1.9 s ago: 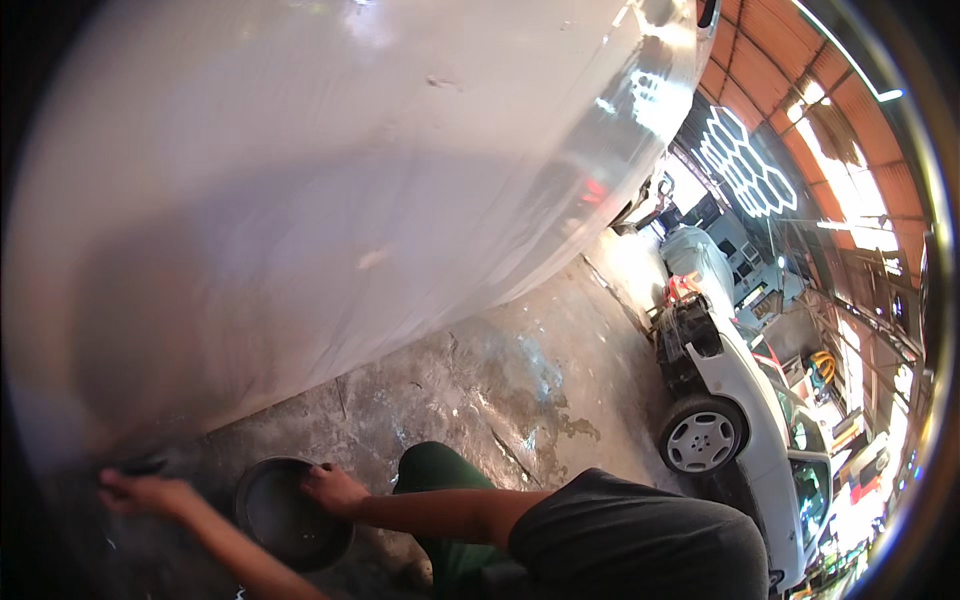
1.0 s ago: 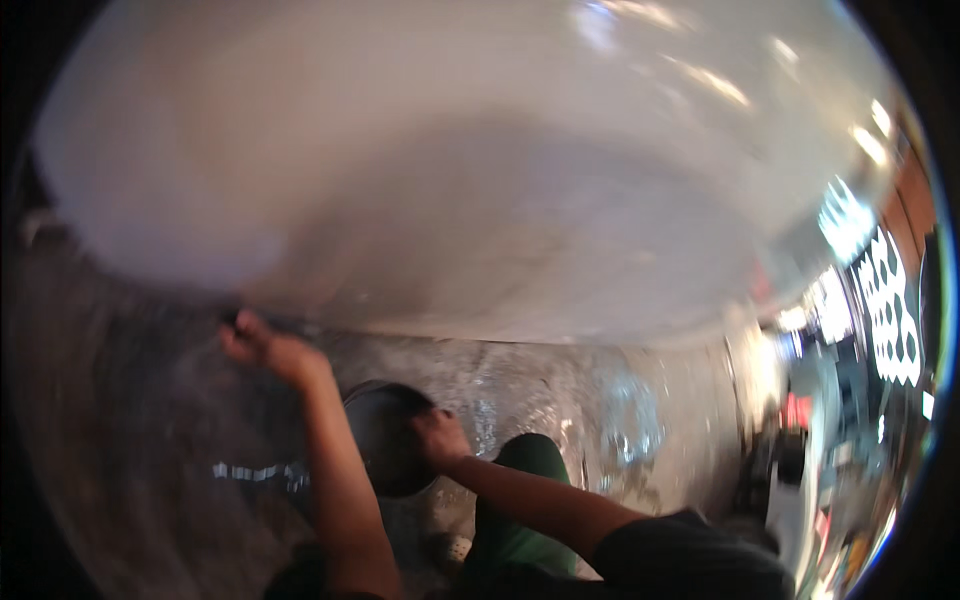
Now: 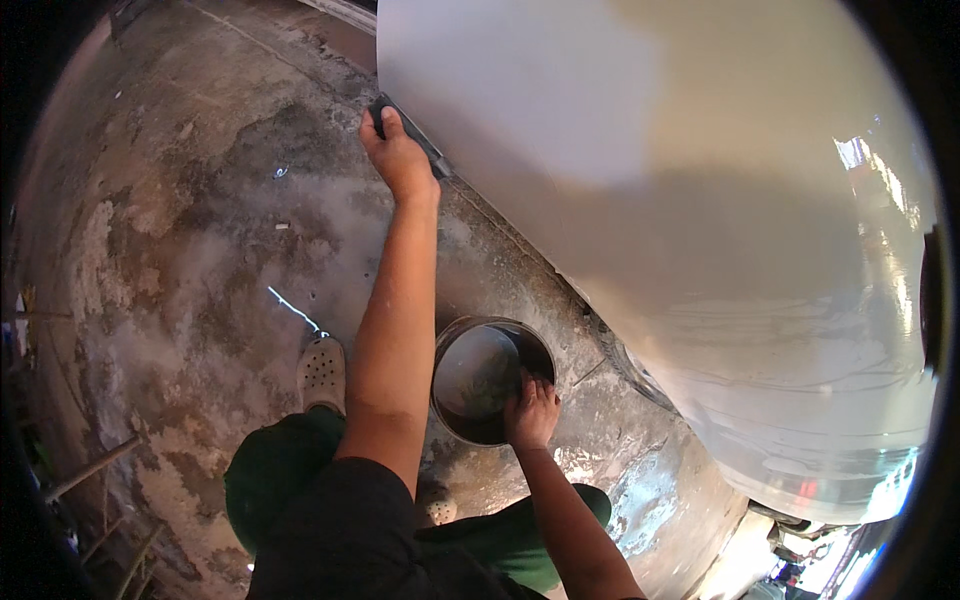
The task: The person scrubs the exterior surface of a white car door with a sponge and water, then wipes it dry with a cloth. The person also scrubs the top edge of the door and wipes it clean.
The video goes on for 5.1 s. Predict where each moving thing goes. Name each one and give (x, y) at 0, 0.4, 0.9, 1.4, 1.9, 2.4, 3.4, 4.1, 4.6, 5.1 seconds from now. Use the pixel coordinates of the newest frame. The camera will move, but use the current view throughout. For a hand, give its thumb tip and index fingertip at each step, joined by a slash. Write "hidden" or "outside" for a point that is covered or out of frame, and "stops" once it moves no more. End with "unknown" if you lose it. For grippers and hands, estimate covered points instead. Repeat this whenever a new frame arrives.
dark sanding sponge block: (405, 132) (479, 173) (474, 178) (442, 157) (464, 170) (498, 187) (410, 112) (442, 113) (390, 80) (477, 131)
left hand: (385, 108)/(379, 105) (480, 167)/(445, 151) (477, 163)/(438, 151) (423, 139)/(404, 133) (452, 159)/(432, 154) (492, 177)/(470, 169) (410, 112)/(398, 112) (453, 115)/(430, 104) (420, 86)/(388, 75) (502, 142)/(468, 115)
right hand: (512, 397)/(524, 373) (517, 398)/(527, 373) (510, 393)/(520, 373) (453, 402)/(454, 395) (528, 329)/(524, 357) (569, 318)/(570, 302) (539, 377)/(579, 357) (539, 383)/(581, 362) (532, 374)/(577, 352) (528, 381)/(576, 355)

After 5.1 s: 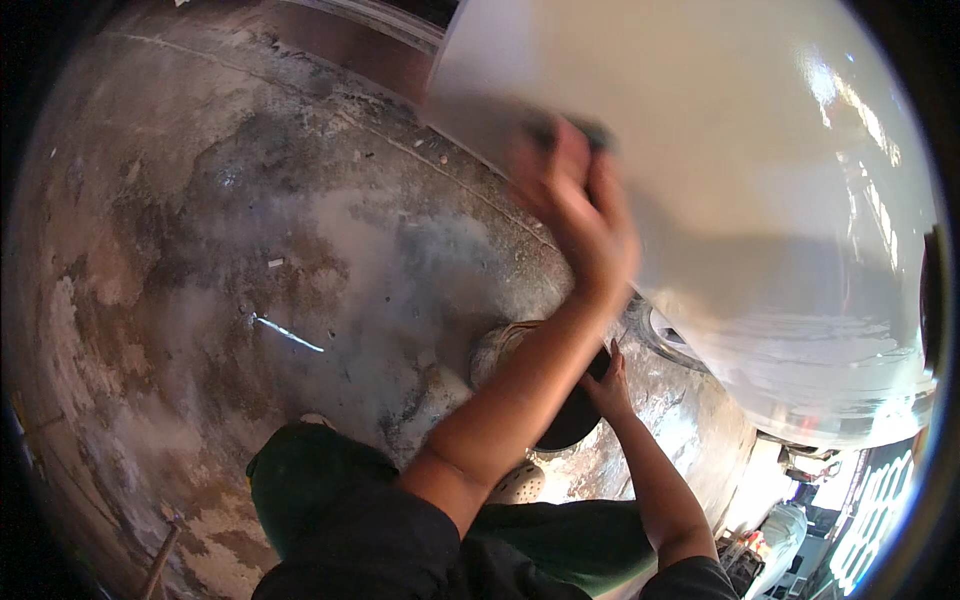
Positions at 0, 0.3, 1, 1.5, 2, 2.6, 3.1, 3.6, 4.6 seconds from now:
dark sanding sponge block: (573, 147) (478, 86) (594, 219) (472, 137) (549, 188) (472, 135) (498, 160) (640, 337) (628, 375)
left hand: (604, 162)/(561, 125) (499, 76)/(443, 63) (596, 214)/(553, 191) (473, 125)/(436, 119) (566, 196)/(515, 180) (493, 143)/(438, 129) (514, 157)/(462, 148) (647, 332)/(607, 293) (597, 224)/(530, 185)
right hand: (577, 374)/(616, 340) (576, 377)/(617, 338) (579, 380)/(620, 339) (580, 376)/(623, 337) (580, 381)/(622, 340) (577, 373)/(619, 333) (586, 381)/(627, 339) (638, 368)/(656, 329) (634, 399)/(638, 363)

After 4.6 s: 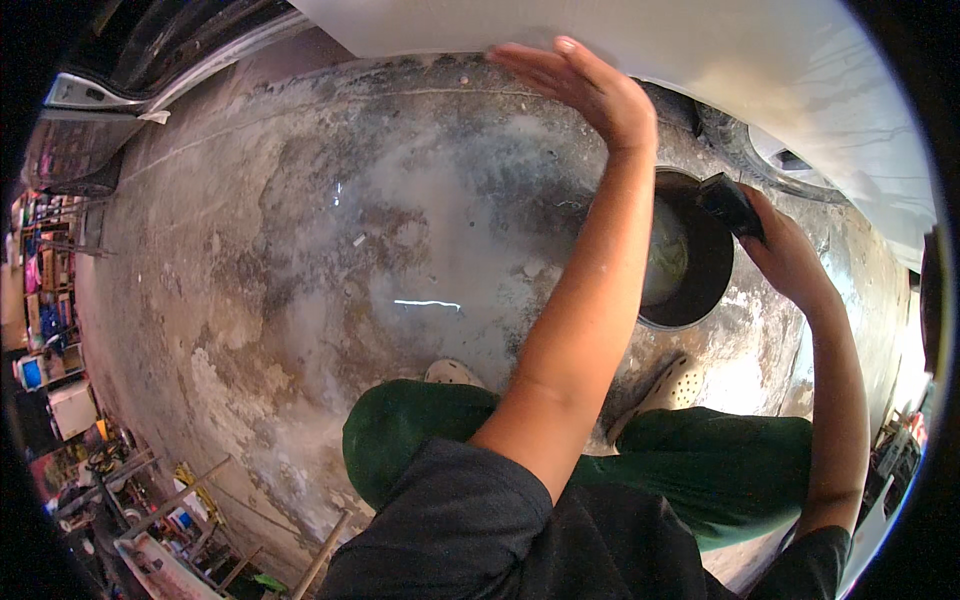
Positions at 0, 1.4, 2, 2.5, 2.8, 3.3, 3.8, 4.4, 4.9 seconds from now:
dark sanding sponge block: (730, 207) (718, 198) (698, 163) (625, 262) (646, 266) (368, 11) (393, 19) (602, 37) (680, 52)
left hand: (564, 41)/(496, 52) (561, 60)/(596, 68) (703, 140)/(704, 139) (560, 77)/(566, 77) (491, 98)/(536, 75) (550, 102)/(594, 51) (559, 107)/(605, 59) (574, 107)/(632, 70) (535, 126)/(572, 84)
right hand: (750, 236)/(736, 188) (723, 226)/(721, 177) (695, 213)/(711, 148) (638, 285)/(623, 271) (661, 278)/(647, 270) (410, 37)/(377, 38) (438, 49)/(402, 47) (628, 92)/(592, 73) (686, 91)/(653, 70)

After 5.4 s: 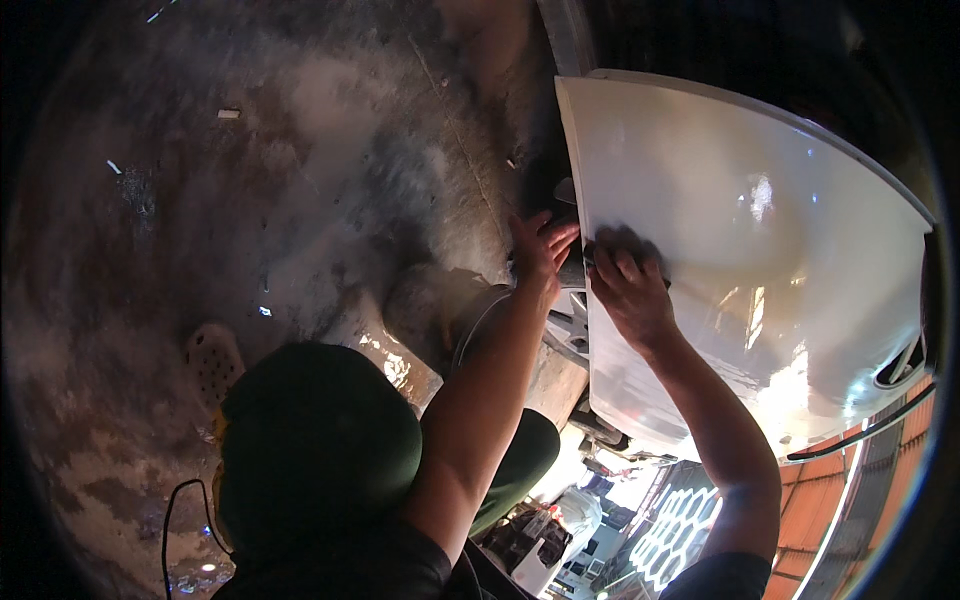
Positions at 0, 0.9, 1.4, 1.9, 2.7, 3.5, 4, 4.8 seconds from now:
dark sanding sponge block: (624, 259) (612, 199) (610, 208) (612, 200) (614, 188) (597, 85) (597, 77) (528, 327)
left hand: (508, 214)/(549, 211) (517, 206)/(567, 205) (512, 208)/(562, 204) (518, 208)/(567, 206) (512, 202)/(560, 206) (515, 202)/(562, 208) (510, 204)/(560, 209) (542, 61)/(558, 58)
right hand: (600, 274)/(596, 247) (593, 230)/(581, 199) (584, 235)/(580, 206) (590, 232)/(580, 197) (599, 222)/(589, 187) (577, 127)/(565, 91) (572, 119)/(556, 80) (515, 346)/(520, 321)

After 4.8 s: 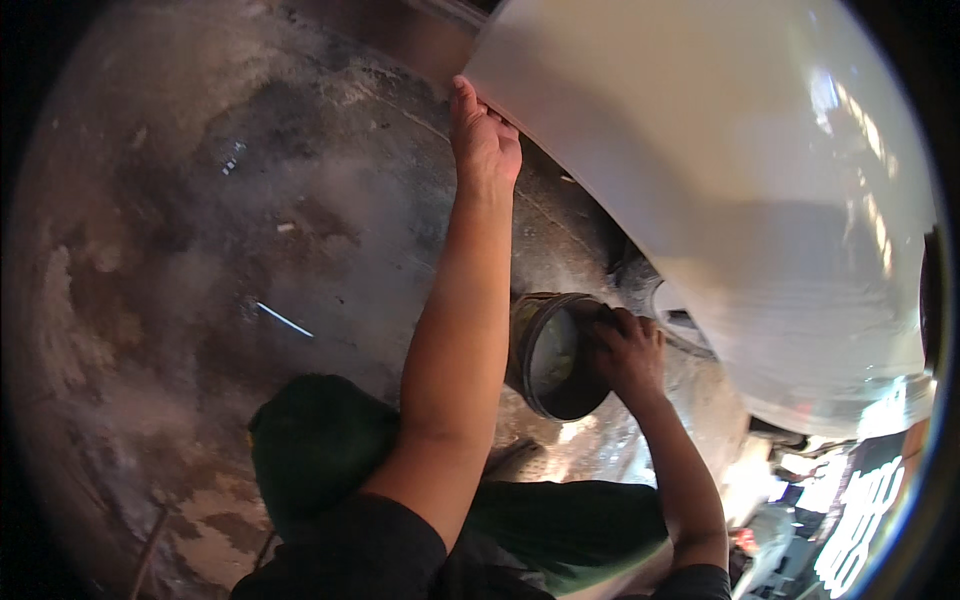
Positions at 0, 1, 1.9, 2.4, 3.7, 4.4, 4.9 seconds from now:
dark sanding sponge block: (612, 330) (639, 364) (605, 345) (586, 357) hidden (736, 87) (482, 57)
left hand: (451, 77)/(480, 64) (639, 243)/(635, 243) (540, 149)/(536, 152) (491, 107)/(465, 94) (665, 1)/outside (447, 93)/(484, 85) (439, 151)/(478, 90)
right hand: (605, 355)/(601, 326) (636, 387)/(638, 360) (608, 367)/(603, 335) (592, 378)/(584, 351) (533, 363)/(529, 350) (738, 140)/(691, 90) (501, 107)/(471, 87)

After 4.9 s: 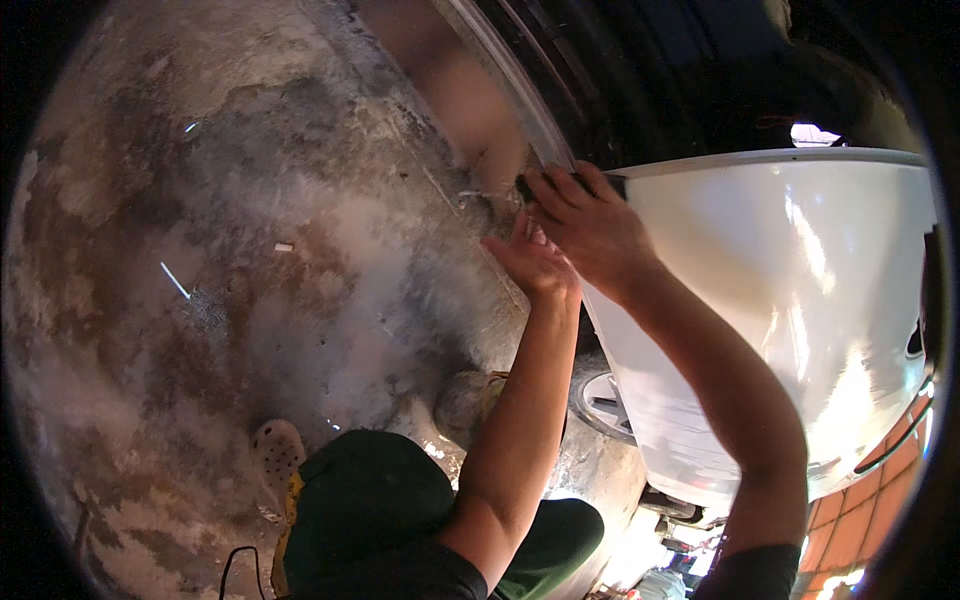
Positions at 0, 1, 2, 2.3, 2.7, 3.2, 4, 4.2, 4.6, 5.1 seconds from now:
dark sanding sponge block: (567, 187) (622, 191) (641, 261) (613, 268) (586, 238) (652, 178) (792, 182) (728, 175) (718, 179) (730, 189)
left hand: (479, 239)/(527, 193) (474, 241)/(517, 210) (478, 233)/(520, 208) (482, 232)/(524, 205) (481, 230)/(529, 197) (473, 227)/(519, 203) (479, 227)/(519, 203) (477, 226)/(519, 201) (477, 226)/(515, 206) (503, 212)/(521, 200)
right hand: (565, 238)/(546, 208) (609, 235)/(590, 203) (628, 291)/(612, 265) (603, 287)/(590, 256) (584, 267)/(569, 237) (627, 220)/(617, 178) (745, 201)/(761, 162) (713, 209)/(716, 165) (703, 212)/(708, 170) (723, 221)/(724, 180)

